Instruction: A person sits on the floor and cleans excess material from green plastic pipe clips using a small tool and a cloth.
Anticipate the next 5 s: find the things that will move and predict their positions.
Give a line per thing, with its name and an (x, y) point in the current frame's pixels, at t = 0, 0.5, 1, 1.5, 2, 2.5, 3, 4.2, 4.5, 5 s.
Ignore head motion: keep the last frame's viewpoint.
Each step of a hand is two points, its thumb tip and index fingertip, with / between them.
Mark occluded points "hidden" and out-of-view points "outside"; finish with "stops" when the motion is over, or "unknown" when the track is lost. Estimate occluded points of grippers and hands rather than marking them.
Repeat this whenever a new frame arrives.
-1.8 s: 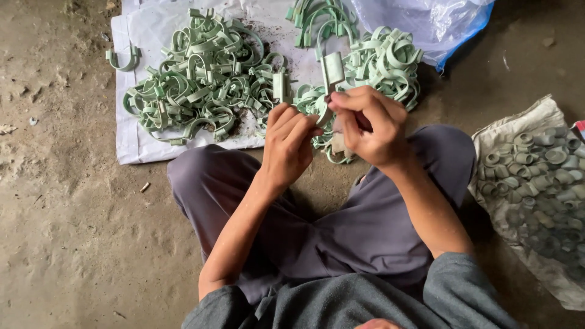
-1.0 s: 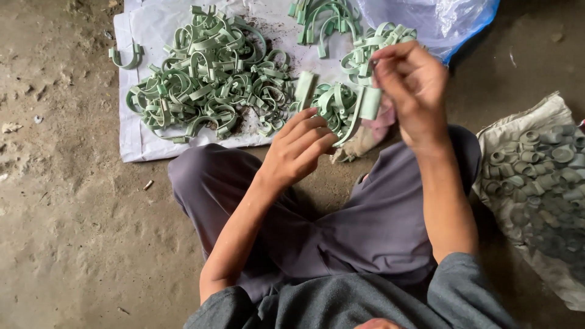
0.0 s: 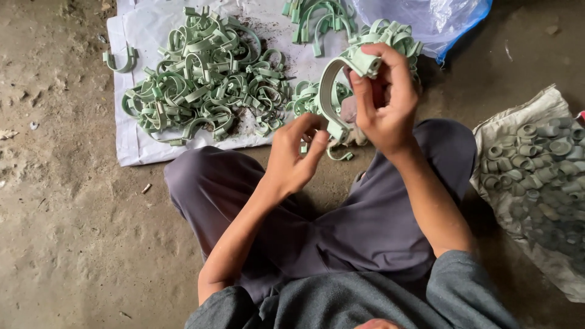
green U-shaped pipe clip: (329, 90) (320, 88) (310, 81) (322, 84) (320, 81) (315, 97) (316, 98) (318, 104) (315, 94) (320, 92)
pinkish-maroon cloth rag: (355, 108) (344, 112) (333, 136) (331, 132) (336, 118) (334, 119) (336, 115) (337, 122) (334, 135) (338, 126)
left hand: (325, 130)/(325, 133) (319, 120)/(319, 136) (307, 118)/(310, 124) (308, 125)/(310, 131) (308, 117)/(298, 138) (307, 118)/(302, 146) (316, 135)/(308, 110) (298, 124)/(312, 125) (299, 126)/(310, 127) (304, 129)/(316, 130)
right hand: (355, 73)/(362, 54) (341, 78)/(359, 60) (313, 100)/(313, 102) (315, 98)/(314, 98) (318, 94)/(316, 92) (329, 76)/(334, 71) (325, 85)/(329, 85) (333, 85)/(326, 85) (323, 106)/(314, 100) (322, 111)/(313, 104)

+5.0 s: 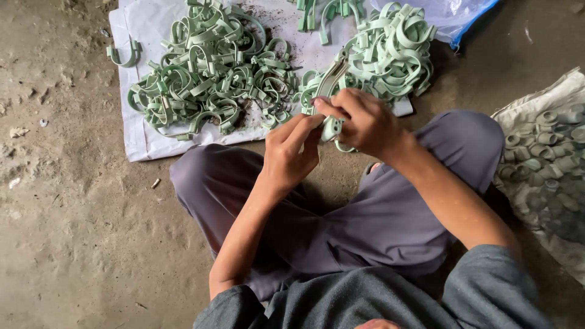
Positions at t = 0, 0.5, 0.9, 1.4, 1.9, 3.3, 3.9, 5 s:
green U-shaped pipe clip: (329, 84) (326, 91) (328, 93) (333, 122) (331, 151) (310, 110) (307, 108) (310, 97)
pinkish-maroon cloth rag: (349, 120) (354, 110) (345, 109) (360, 116) (375, 106) (346, 110) (344, 123) (353, 115)
left hand: (313, 124)/(325, 125) (311, 127)/(325, 124) (307, 128)/(323, 124) (294, 128)/(300, 128) (291, 130)/(300, 127) (323, 118)/(320, 113) (316, 114)/(315, 117) (305, 115)/(311, 117)
right hand: (332, 104)/(322, 98) (365, 62)/(359, 63) (340, 69)/(349, 58) (358, 72)/(361, 72) (389, 61)/(391, 60) (347, 78)/(356, 68) (335, 91)/(331, 89) (358, 84)/(359, 79)

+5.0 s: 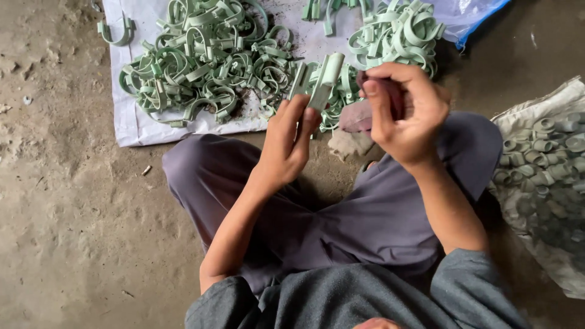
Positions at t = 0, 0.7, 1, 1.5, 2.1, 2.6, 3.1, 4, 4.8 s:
green U-shaped pipe clip: (316, 93) (322, 101) (320, 95) (337, 111) (340, 95) (346, 98) (327, 69) (340, 78) (351, 101)
pinkish-maroon cloth rag: (360, 115) (349, 118) (365, 111) (356, 105) (361, 105) (363, 108) (347, 133) (351, 144) (370, 112)
left hand: (310, 112)/(315, 114) (309, 120)/(323, 131) (304, 118)/(323, 124) (319, 132)/(334, 125) (324, 122)/(335, 149) (344, 137)/(322, 151) (330, 126)/(320, 127) (341, 149)/(333, 138) (335, 147)/(346, 150)
right hand: (369, 83)/(369, 77) (351, 86)/(355, 83) (371, 65)/(371, 58) (357, 75)/(356, 68) (359, 72)/(364, 67) (359, 70)/(368, 66) (334, 97)/(334, 94) (339, 98)/(335, 86) (371, 69)/(373, 74)

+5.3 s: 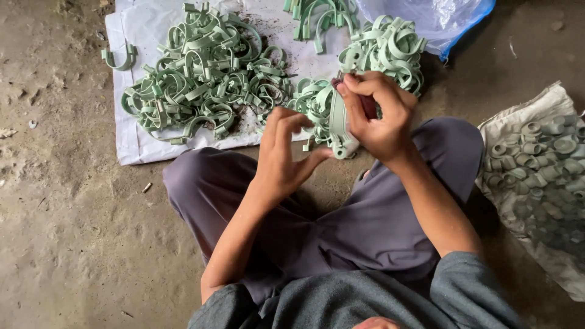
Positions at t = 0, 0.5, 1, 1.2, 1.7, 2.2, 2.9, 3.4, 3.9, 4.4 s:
green U-shaped pipe clip: (339, 111) (322, 111) (312, 118) (311, 121) (297, 115) (286, 102) (321, 119) (330, 93) (327, 88) (351, 96)
pinkish-maroon cloth rag: (364, 110) (340, 137) (358, 119) (342, 133) (324, 151) (338, 141) (347, 142) (351, 126) (337, 132) (360, 134)
left hand: (337, 151)/(318, 128) (311, 136)/(328, 143) (324, 135)/(319, 117) (325, 133)/(316, 108) (318, 137)/(303, 122) (289, 119)/(271, 99) (300, 136)/(306, 117) (312, 137)/(315, 123) (314, 136)/(320, 115) (327, 148)/(332, 127)
right hand: (341, 82)/(349, 91) (331, 93)/(326, 89) (360, 81)/(368, 79) (323, 116)/(332, 108) (318, 118)/(325, 126) (325, 116)/(321, 99) (339, 121)/(337, 127) (351, 102)/(366, 92) (334, 100)/(337, 110) (367, 79)/(368, 90)

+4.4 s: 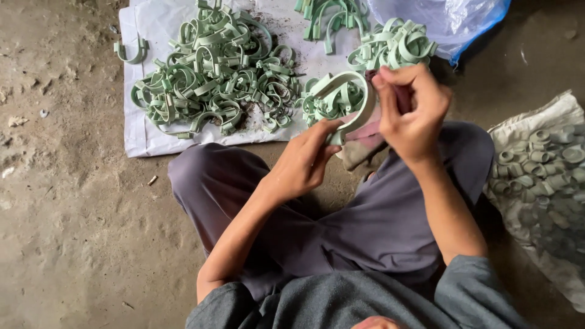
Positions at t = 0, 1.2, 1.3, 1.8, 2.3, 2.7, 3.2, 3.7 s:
green U-shaped pipe clip: (362, 95) (332, 94) (329, 93) (338, 99) (351, 106) (325, 107) (306, 101) (321, 94)
pinkish-maroon cloth rag: (369, 133) (344, 137) (340, 141) (347, 146) (354, 142) (344, 145) (331, 148) (350, 131)
left hand: (336, 146)/(341, 125) (322, 127)/(329, 125) (322, 128)/(327, 127) (324, 132)/(328, 141) (334, 127)/(340, 130) (311, 114)/(317, 90) (295, 100)/(298, 95) (295, 112)/(293, 90)
right hand: (380, 78)/(379, 89) (343, 107)/(345, 106) (334, 113)/(335, 114) (353, 98)/(352, 102) (368, 87)/(373, 89) (337, 114)/(346, 113) (327, 110)/(333, 113) (356, 89)/(364, 95)

